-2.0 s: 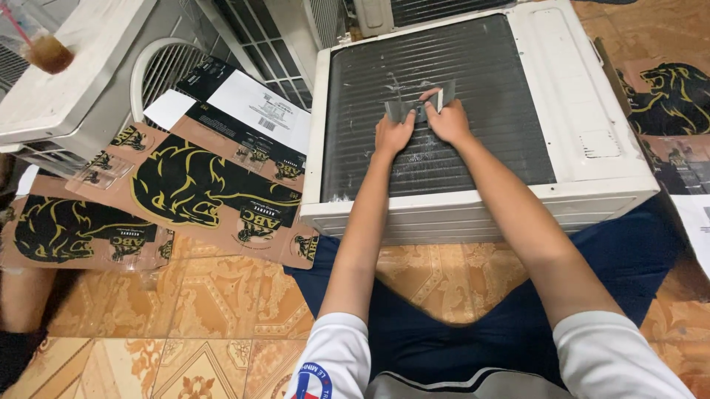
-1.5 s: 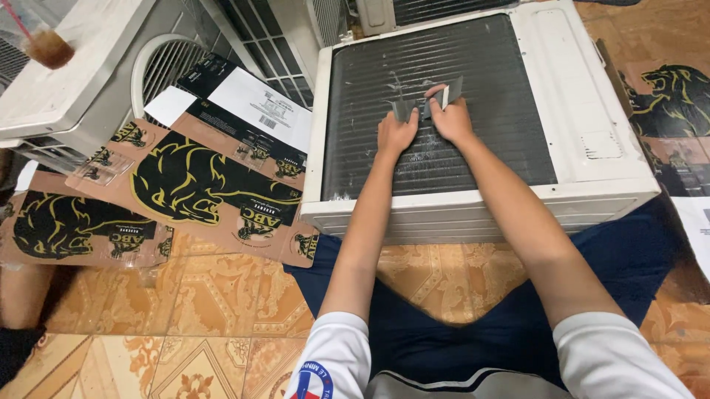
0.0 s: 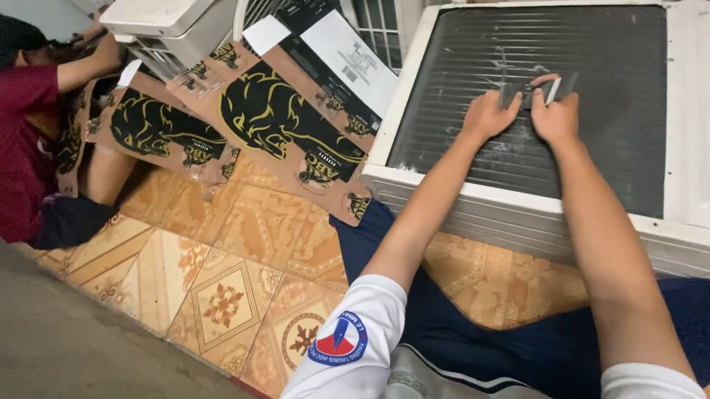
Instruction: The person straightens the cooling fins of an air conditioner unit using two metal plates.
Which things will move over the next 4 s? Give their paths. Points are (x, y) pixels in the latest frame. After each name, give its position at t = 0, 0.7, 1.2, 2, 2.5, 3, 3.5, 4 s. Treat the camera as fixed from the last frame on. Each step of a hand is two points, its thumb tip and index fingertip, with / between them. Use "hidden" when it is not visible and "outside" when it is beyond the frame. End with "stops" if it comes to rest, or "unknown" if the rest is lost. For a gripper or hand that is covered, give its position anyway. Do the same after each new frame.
gray metal plate with white stripe: (554, 89) (549, 85) (550, 83) (547, 84) (547, 85) (553, 81) (554, 76) (552, 74)
left hand: (517, 94)/(508, 112) (516, 92)/(502, 111) (515, 93)/(494, 109) (512, 89)/(500, 109) (514, 86)/(503, 108) (514, 88)/(501, 109) (518, 84)/(501, 103) (517, 79)/(503, 101)
right hand: (538, 93)/(532, 89) (534, 89)/(531, 86) (533, 85)/(526, 79) (530, 82)/(530, 95) (529, 80)/(531, 91) (539, 76)/(534, 75) (537, 76)/(530, 72) (537, 67)/(535, 77)

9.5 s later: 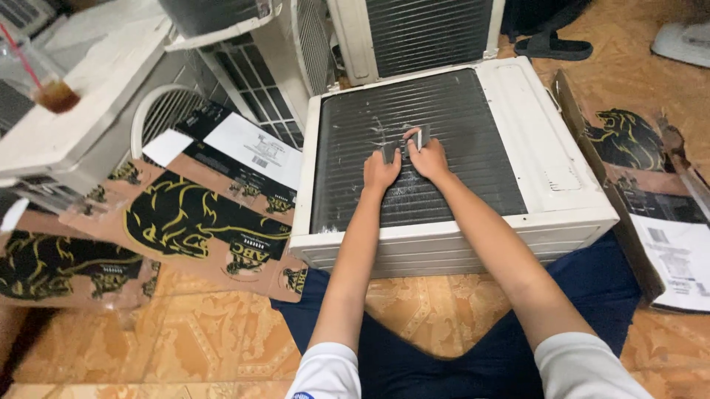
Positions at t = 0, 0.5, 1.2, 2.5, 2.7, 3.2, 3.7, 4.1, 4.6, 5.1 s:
plain gray metal plate: (388, 153) (390, 153) (390, 154) (392, 161) (393, 167) (392, 165) stops
gray metal plate with white stripe: (418, 140) (422, 140) (419, 141) (420, 149) (422, 154) (421, 156) (421, 158) (417, 149) stops
left hand: (394, 147)/(393, 164) (397, 149)/(393, 167) (394, 148)/(392, 167) (397, 159)/(388, 168) (398, 163)/(396, 172) (401, 165)/(392, 163) (398, 160)/(391, 166) (398, 157)/(395, 162) stops
right hand: (411, 142)/(405, 140) (413, 142)/(406, 137) (409, 144)/(404, 139) (412, 155)/(407, 147) (414, 157)/(410, 150) unknown

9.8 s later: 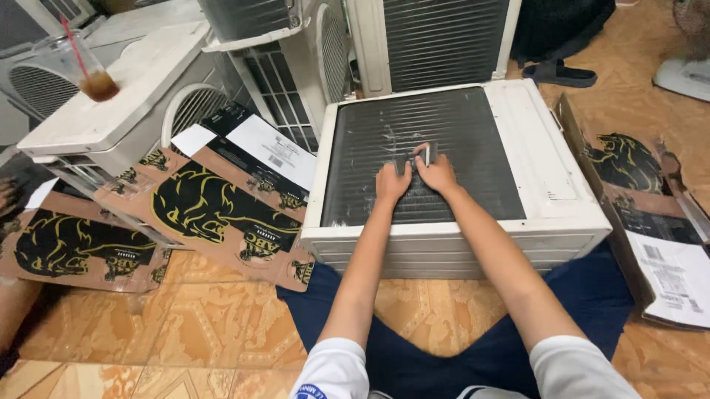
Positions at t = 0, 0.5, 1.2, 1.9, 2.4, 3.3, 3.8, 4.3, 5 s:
plain gray metal plate: (401, 165) (401, 163) (400, 163) (399, 165) (405, 194) (404, 194) stops
gray metal plate with white stripe: (427, 154) (427, 153) (426, 154) (428, 153) (442, 180) stops
left hand: (405, 161)/(401, 180) (405, 160)/(402, 176) (405, 159)/(401, 176) (406, 164)/(402, 176) (413, 191)/(407, 205) (411, 187)/(410, 203) (412, 189)/(411, 201) (413, 186)/(410, 205) (407, 184)/(407, 199)
right hand: (412, 153)/(418, 160) (418, 156)/(414, 150) (418, 157)/(414, 150) (416, 157)/(412, 154) (423, 185)/(423, 176) (428, 187)/(422, 180) (429, 186)/(422, 179) (426, 189)/(420, 180) (423, 185)/(424, 191)

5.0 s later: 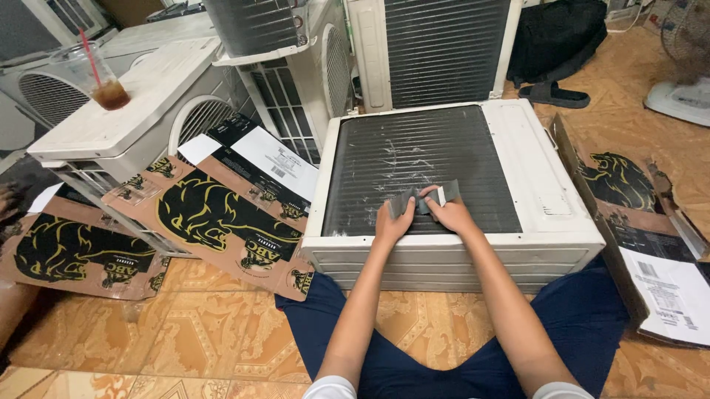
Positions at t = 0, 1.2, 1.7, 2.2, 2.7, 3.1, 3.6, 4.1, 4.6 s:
plain gray metal plate: (399, 205) (403, 204) (403, 200) (402, 191) (414, 172) (410, 185) stops
gray metal plate with white stripe: (439, 195) (439, 193) (442, 192) (460, 158) (459, 177) (454, 185) (448, 188) (445, 189) (443, 190)
left hand: (407, 196)/(407, 211) (408, 198)/(407, 214) (414, 198)/(404, 210) (415, 192)/(411, 200) (424, 177)/(418, 185) (418, 184)/(412, 197) stops
right hand: (423, 198)/(423, 204) (424, 195)/(419, 192) (425, 194)/(426, 185) (449, 155)/(441, 156) (452, 181)/(445, 165) (448, 185)/(440, 173) (441, 186)/(432, 177) (438, 186)/(427, 179) (438, 187)/(426, 181)

